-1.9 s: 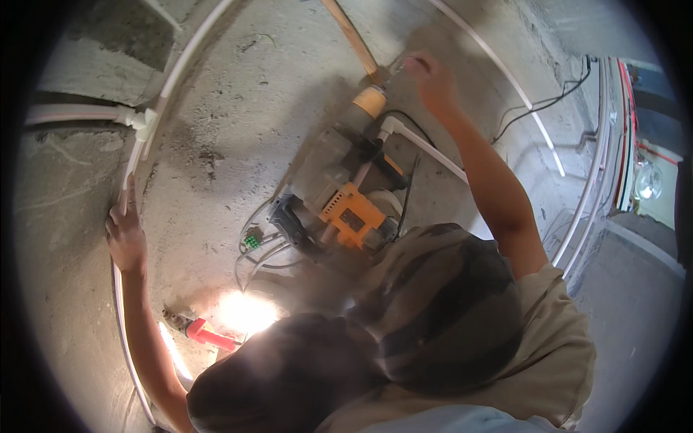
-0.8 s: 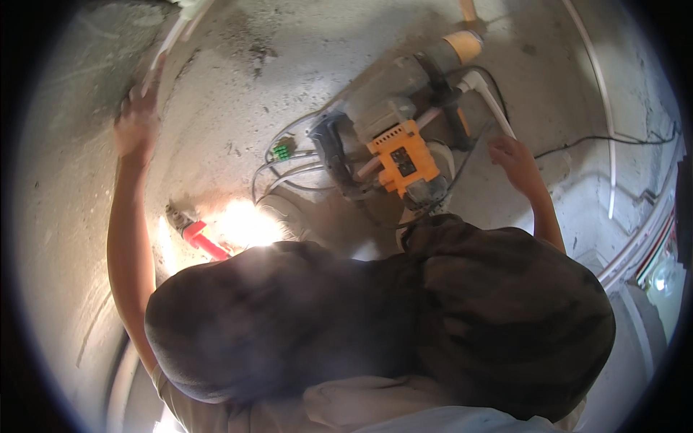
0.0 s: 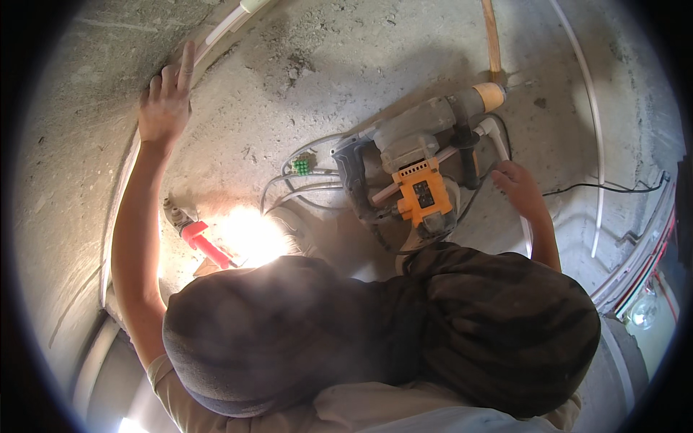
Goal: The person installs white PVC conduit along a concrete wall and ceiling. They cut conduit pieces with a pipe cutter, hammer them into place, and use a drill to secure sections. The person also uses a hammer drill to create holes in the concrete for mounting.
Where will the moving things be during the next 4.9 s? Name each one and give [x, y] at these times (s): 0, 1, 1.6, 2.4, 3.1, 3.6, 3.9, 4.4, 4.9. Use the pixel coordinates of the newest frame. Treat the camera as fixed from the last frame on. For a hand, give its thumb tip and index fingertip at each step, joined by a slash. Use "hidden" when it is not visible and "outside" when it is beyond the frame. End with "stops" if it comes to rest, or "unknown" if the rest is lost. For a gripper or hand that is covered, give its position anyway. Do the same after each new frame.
left hand: [176, 78]/[192, 42] [174, 219]/[177, 196] [200, 412]/[196, 403] outside outside [213, 403]/[214, 404] outside unknown
right hand: [496, 174]/[499, 177] [422, 303]/[417, 301] [413, 408]/[408, 404] [393, 372]/[395, 370] [317, 379]/[322, 376] [450, 415]/[447, 412] [450, 417]/[451, 412] [531, 393]/[526, 392] [527, 414]/[523, 411]

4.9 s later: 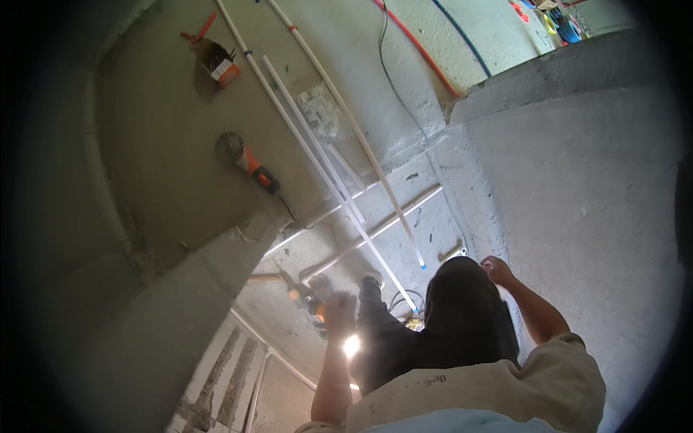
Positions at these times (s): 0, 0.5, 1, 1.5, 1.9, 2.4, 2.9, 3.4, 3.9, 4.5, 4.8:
red pipe cutter: [198, 38] [198, 38] [198, 38] [208, 42] [203, 23] [203, 6] [548, 243] [375, 415] [311, 362] [284, 334] [285, 333]
left hand: [353, 296]/[349, 296] [285, 193]/[286, 196] [371, 351]/[383, 351] [384, 277]/[391, 283] [376, 142]/[385, 138] outside [567, 138]/[549, 140] [578, 278]/[574, 273] [451, 395]/[451, 392] [305, 366]/[304, 360] [287, 359]/[285, 355]
right hand: [483, 267]/[482, 266] [443, 124]/[448, 127] [248, 15]/[245, 13] [222, 31]/[218, 29] [214, 18]/[216, 17] outside [637, 190]/[584, 216] [407, 399]/[390, 398] [328, 355]/[320, 349] [299, 337]/[296, 331] [298, 337]/[295, 328]

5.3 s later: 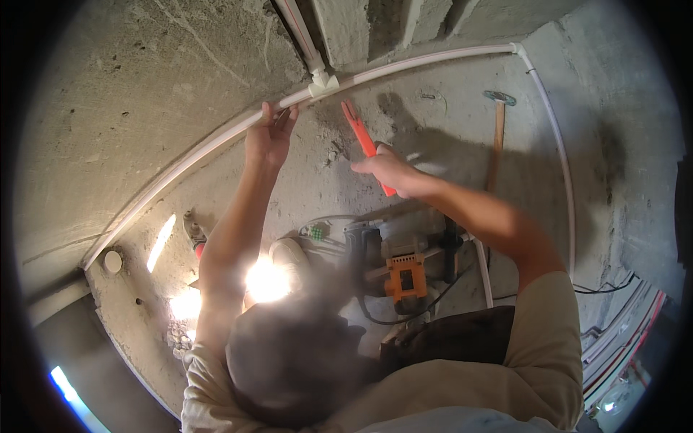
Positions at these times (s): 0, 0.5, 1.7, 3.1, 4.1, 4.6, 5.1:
red pipe cutter: [363, 136] [360, 130] [356, 138] [350, 128] stops
long white pipe with tee branch: [244, 123] [242, 126] [244, 120] [242, 121] [230, 117] stops
left hand: [263, 104]/[272, 104] [265, 100]/[279, 101] [261, 98]/[271, 97] [259, 102]/[268, 100] [253, 97]/[267, 93] stops
right hand: [353, 165]/[367, 161] [348, 159]/[359, 156] [344, 161]/[355, 152] [338, 152]/[350, 144] [338, 149]/[354, 144] [336, 146]/[351, 140] [333, 145]/[350, 141]

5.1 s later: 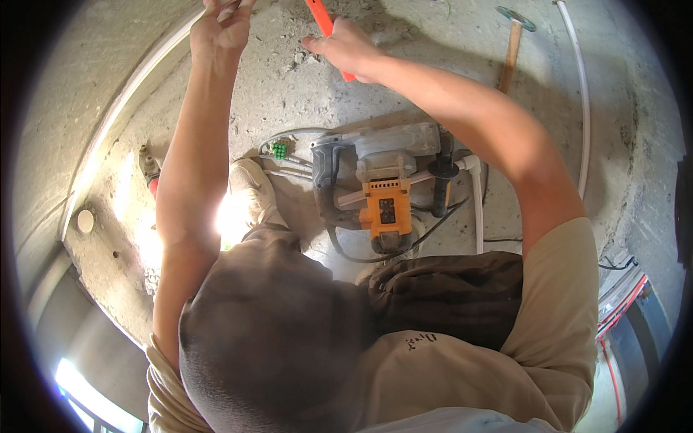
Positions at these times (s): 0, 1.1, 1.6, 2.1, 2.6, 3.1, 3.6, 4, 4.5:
red pipe cutter: [323, 18] [323, 21] [323, 22] [323, 24] [366, 55] [354, 38] [374, 45] [353, 41] [366, 57]
long white pipe with tee branch: [182, 31] [177, 35] [176, 36] [176, 35] [188, 76] [148, 126] [197, 155] [199, 205] [208, 187]
left hand: [203, 3]/outside [203, 1]/outside [201, 2]/outside [202, 1]/outside [223, 37]/[236, 31] [177, 90]/[189, 87] [252, 116]/[265, 119] [255, 170]/[278, 171] [268, 167]/[284, 174]
right hand: [299, 43]/[324, 40] [303, 44]/[326, 45] [300, 41]/[324, 50] [298, 37]/[321, 44] [345, 72]/[361, 85] [338, 65]/[357, 67] [360, 71]/[371, 67] [353, 76]/[364, 73] [352, 82]/[365, 76]

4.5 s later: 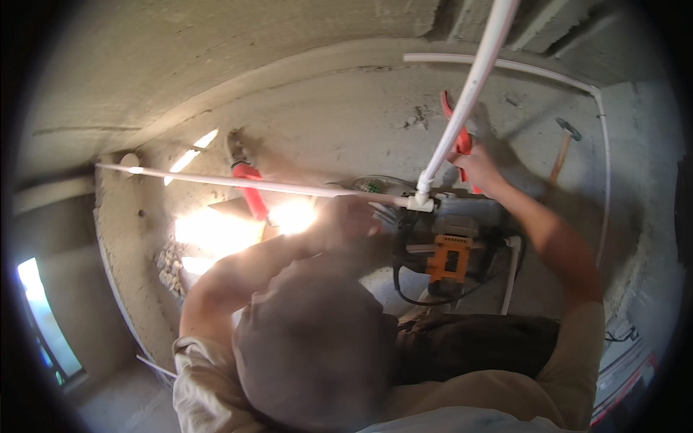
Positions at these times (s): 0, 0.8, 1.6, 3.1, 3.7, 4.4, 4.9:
red pipe cutter: [461, 139] [453, 129] [438, 92] [440, 84] [444, 98] [442, 93] [451, 84]
long white pipe with tee branch: [309, 191] [336, 191] stops
white L-shaped pipe with elbow: [541, 73] [556, 78] [499, 61] [469, 55] [534, 69] [537, 72] [550, 75]
left hand: [362, 198]/[373, 208] [440, 76]/[409, 68] [429, 56]/[426, 47] [429, 54]/[428, 46] [427, 63]/[426, 51] [425, 60]/[425, 51] [437, 60]/[438, 50]
right hand: [447, 154]/[456, 152] [440, 152]/[449, 151] [424, 113]/[434, 105] [426, 104]/[433, 95] [427, 105]/[433, 103] [426, 96]/[433, 111] [431, 91]/[441, 113]

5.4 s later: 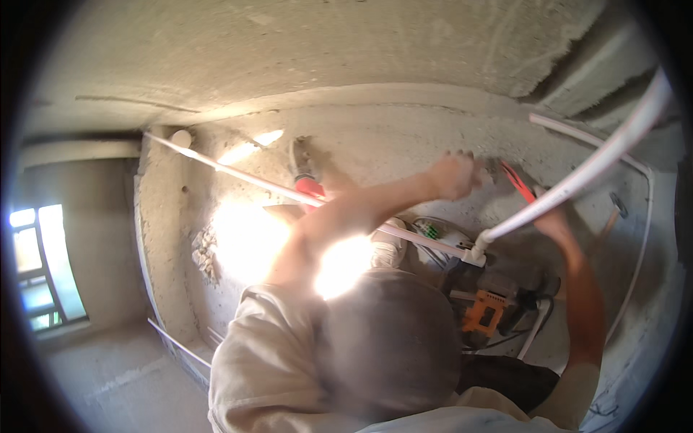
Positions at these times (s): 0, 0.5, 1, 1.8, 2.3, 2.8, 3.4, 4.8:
red pipe cutter: [522, 187] [597, 190] hidden [552, 304] [484, 340] [333, 159] [420, 113] [313, 241]
long white pipe with tee branch: [309, 199] [371, 223] [400, 129] [347, 98] [337, 99] [263, 105] [321, 92] [158, 186]
short white pipe piece: [479, 165] [438, 213] [438, 213] [438, 213] [438, 213] [438, 213] hidden hidden
left hand: [477, 183]/[476, 169] [347, 222]/[352, 188] [297, 126]/[290, 120] [269, 81]/[280, 82] [281, 85]/[290, 82] [298, 88]/[304, 87] [200, 126]/[206, 124] [130, 180]/[133, 170]
right hand: [524, 204]/[530, 195] [548, 209]/[554, 187] unknown

